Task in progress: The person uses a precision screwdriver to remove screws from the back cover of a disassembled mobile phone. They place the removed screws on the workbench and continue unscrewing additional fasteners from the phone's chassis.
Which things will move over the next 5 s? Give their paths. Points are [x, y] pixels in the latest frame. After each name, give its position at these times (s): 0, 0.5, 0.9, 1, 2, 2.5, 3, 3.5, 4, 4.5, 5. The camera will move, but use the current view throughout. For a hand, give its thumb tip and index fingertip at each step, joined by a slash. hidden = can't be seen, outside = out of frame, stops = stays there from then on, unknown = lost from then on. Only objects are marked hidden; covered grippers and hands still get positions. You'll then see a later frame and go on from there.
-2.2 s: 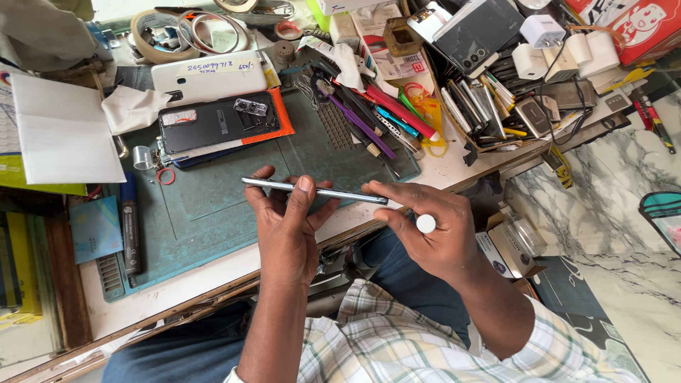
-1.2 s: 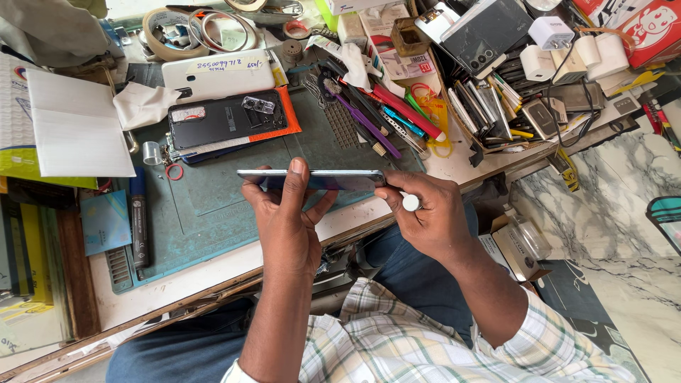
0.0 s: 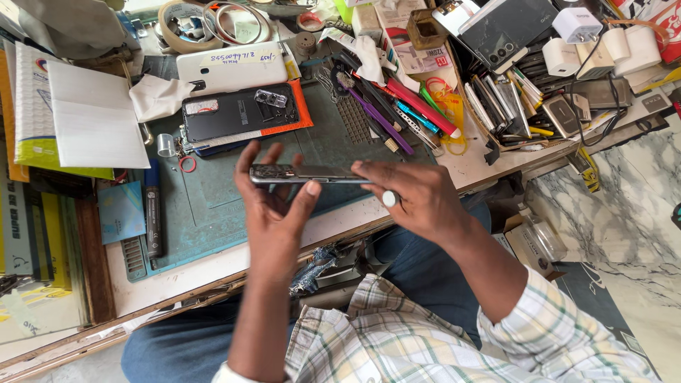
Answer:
silver precision screwdriver: [389, 198] [372, 185] [370, 170] [361, 136] [290, 58] [312, 126] [311, 199] [304, 192] [310, 184] [305, 180] [311, 185]
small camera lens cover: [270, 98] [270, 98] [270, 98] [270, 98] [264, 86] [269, 136] [275, 196] stops
left hand: [315, 187]/[254, 146] [287, 212]/[247, 146] [284, 211]/[252, 158] [284, 214]/[253, 161] [286, 193]/[259, 161] [242, 173]/[239, 159] [248, 179]/[243, 163] [260, 191]/[251, 162] [269, 198]/[256, 164] [273, 198]/[257, 166] [262, 187]/[258, 165]
right hand: [369, 189]/[356, 163] [357, 182]/[343, 161] [359, 186]/[349, 166] [340, 145]/[334, 135] [276, 87]/[285, 77] [291, 133]/[295, 124] [303, 204]/[289, 192] [300, 202]/[279, 191] [293, 202]/[287, 189] [286, 199]/[284, 184] [297, 205]/[294, 186]

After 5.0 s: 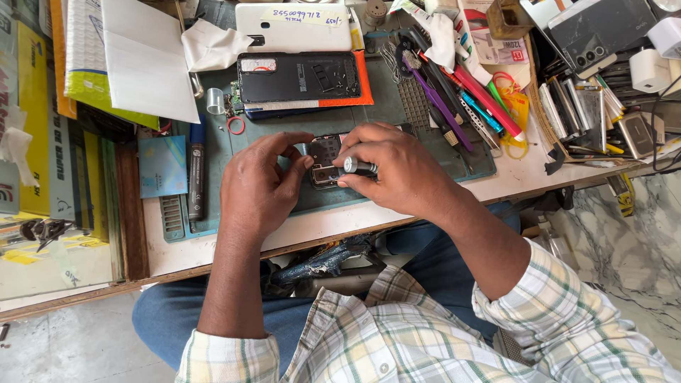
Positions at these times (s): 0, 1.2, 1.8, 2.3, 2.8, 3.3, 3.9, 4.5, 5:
silver precision screwdriver: [360, 167] [410, 92] [345, 159] [402, 125] [399, 74] [365, 16] outside [374, 16] [377, 11]
small camera lens cover: [327, 174] [331, 173] [325, 177] [368, 147] [377, 140] stops
left hand: [308, 161]/[307, 137] [327, 176]/[306, 145] [310, 166]/[310, 152] [309, 165]/[310, 152] [309, 164]/[310, 148] [307, 159]/[304, 144] [310, 9]/[305, 7] [321, 65]/[319, 54] [340, 75]/[327, 62]
right hand: [342, 185]/[341, 165] [401, 103]/[382, 102] [336, 181]/[342, 145] [382, 149]/[388, 149] [391, 93]/[385, 83] [347, 35]/[352, 2] [366, 20]/outside [362, 33]/outside [366, 27]/outside

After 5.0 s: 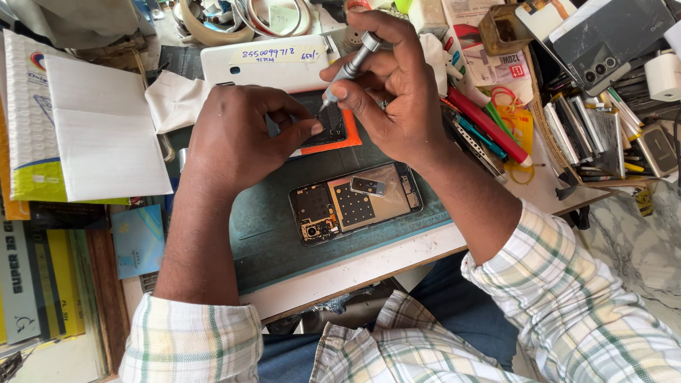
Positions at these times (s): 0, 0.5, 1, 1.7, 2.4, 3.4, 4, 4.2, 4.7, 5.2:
silver precision screwdriver: [347, 71] [353, 68] [360, 61] [382, 90] [361, 203] [442, 169] [436, 161] [436, 162] [439, 160] [429, 169]
left hand: [316, 131]/[302, 117] [312, 124]/[308, 113] [308, 123]/[309, 112] [289, 125]/[292, 102] [294, 195]/[293, 189] [307, 201]/[302, 193] stops
right hand: [337, 88]/[359, 27] [344, 83]/[367, 16] [353, 78]/[378, 8] [379, 109]/[407, 30] [354, 209]/[360, 174] [432, 177]/[457, 134] [426, 169]/[450, 127] [424, 168]/[449, 128] [425, 167]/[451, 126] [426, 170]/[433, 129]

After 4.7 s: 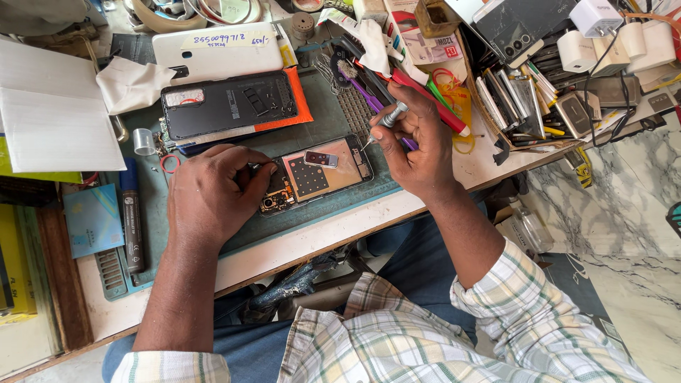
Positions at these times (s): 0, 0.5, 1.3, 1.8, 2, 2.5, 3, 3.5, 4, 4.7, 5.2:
silver precision screwdriver: [387, 121] [377, 127] [379, 122] [375, 124] [380, 121] [374, 122] [321, 46] [311, 58] [317, 59] [314, 124] [307, 133]
left hand: [270, 169]/[265, 162] [269, 170]/[265, 164] [269, 172]/[268, 162] [269, 170]/[262, 164] [267, 170]/[260, 164] [268, 170]/[259, 167] [270, 171]/[260, 167] [270, 172]/[263, 165] [270, 173]/[262, 166] [281, 180]/[266, 161] [274, 174]/[269, 164]
right hand: [376, 130]/[394, 87] [376, 130]/[376, 88] [374, 142]/[373, 91] [365, 148]/[370, 87] [368, 142]/[370, 94] [369, 137]/[368, 89] [312, 68]/[315, 5] [301, 75]/[302, 15] [306, 74]/[311, 16] [305, 138]/[315, 86] [299, 147]/[303, 99]

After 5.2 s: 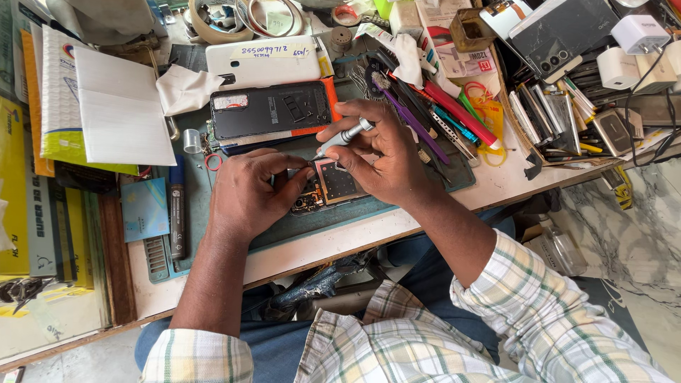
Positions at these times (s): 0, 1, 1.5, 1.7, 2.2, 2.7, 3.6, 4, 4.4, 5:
silver precision screwdriver: [343, 138] [340, 142] [342, 140] [342, 141] [343, 141] [343, 141] [419, 135] [431, 150] [422, 150] [413, 151]
left hand: [308, 176]/[303, 166] [304, 177]/[301, 169] [310, 179]/[303, 166] [305, 179]/[303, 165] [300, 177]/[302, 167] [300, 177]/[302, 164] [297, 165]/[296, 153] stops
right hand: [334, 151]/[341, 106] [331, 157]/[335, 111] [331, 155]/[338, 109] [331, 156]/[338, 109] [332, 157]/[338, 111] [332, 155]/[339, 109] [407, 142]/[436, 100] [419, 157]/[443, 118] [410, 158]/[430, 120] [396, 162]/[405, 126]

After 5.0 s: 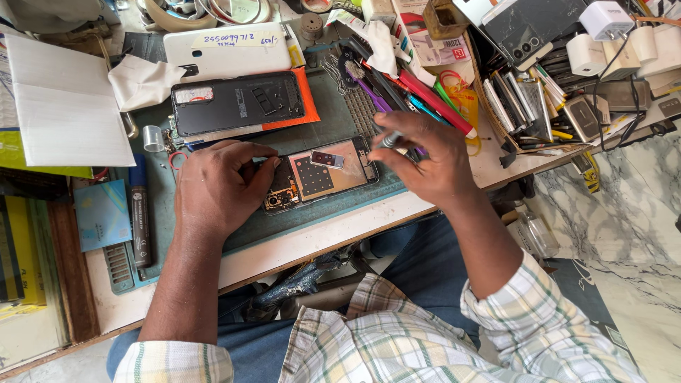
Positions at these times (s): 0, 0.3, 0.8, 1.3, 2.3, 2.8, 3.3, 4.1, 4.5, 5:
silver precision screwdriver: [388, 141] [389, 142] [390, 144] [388, 139] [312, 41] [294, 52] [280, 98] [278, 103] [283, 101] [286, 94]
left hand: [272, 163]/[270, 153] [273, 163]/[272, 153] [274, 162]/[273, 152] [275, 160]/[272, 151] [270, 161]/[268, 152] [269, 163]/[268, 151] [264, 154]/[254, 141] [264, 155]/[266, 140] [268, 151]/[268, 141] [275, 148]/[264, 133]
right hand: [372, 153]/[379, 115] [369, 154]/[380, 115] [377, 156]/[378, 113] [377, 153]/[372, 109] [297, 71]/[307, 0] [282, 69]/[290, 20] [271, 121]/[275, 69] [272, 119]/[267, 69] [275, 121]/[276, 75] [279, 110]/[274, 58]

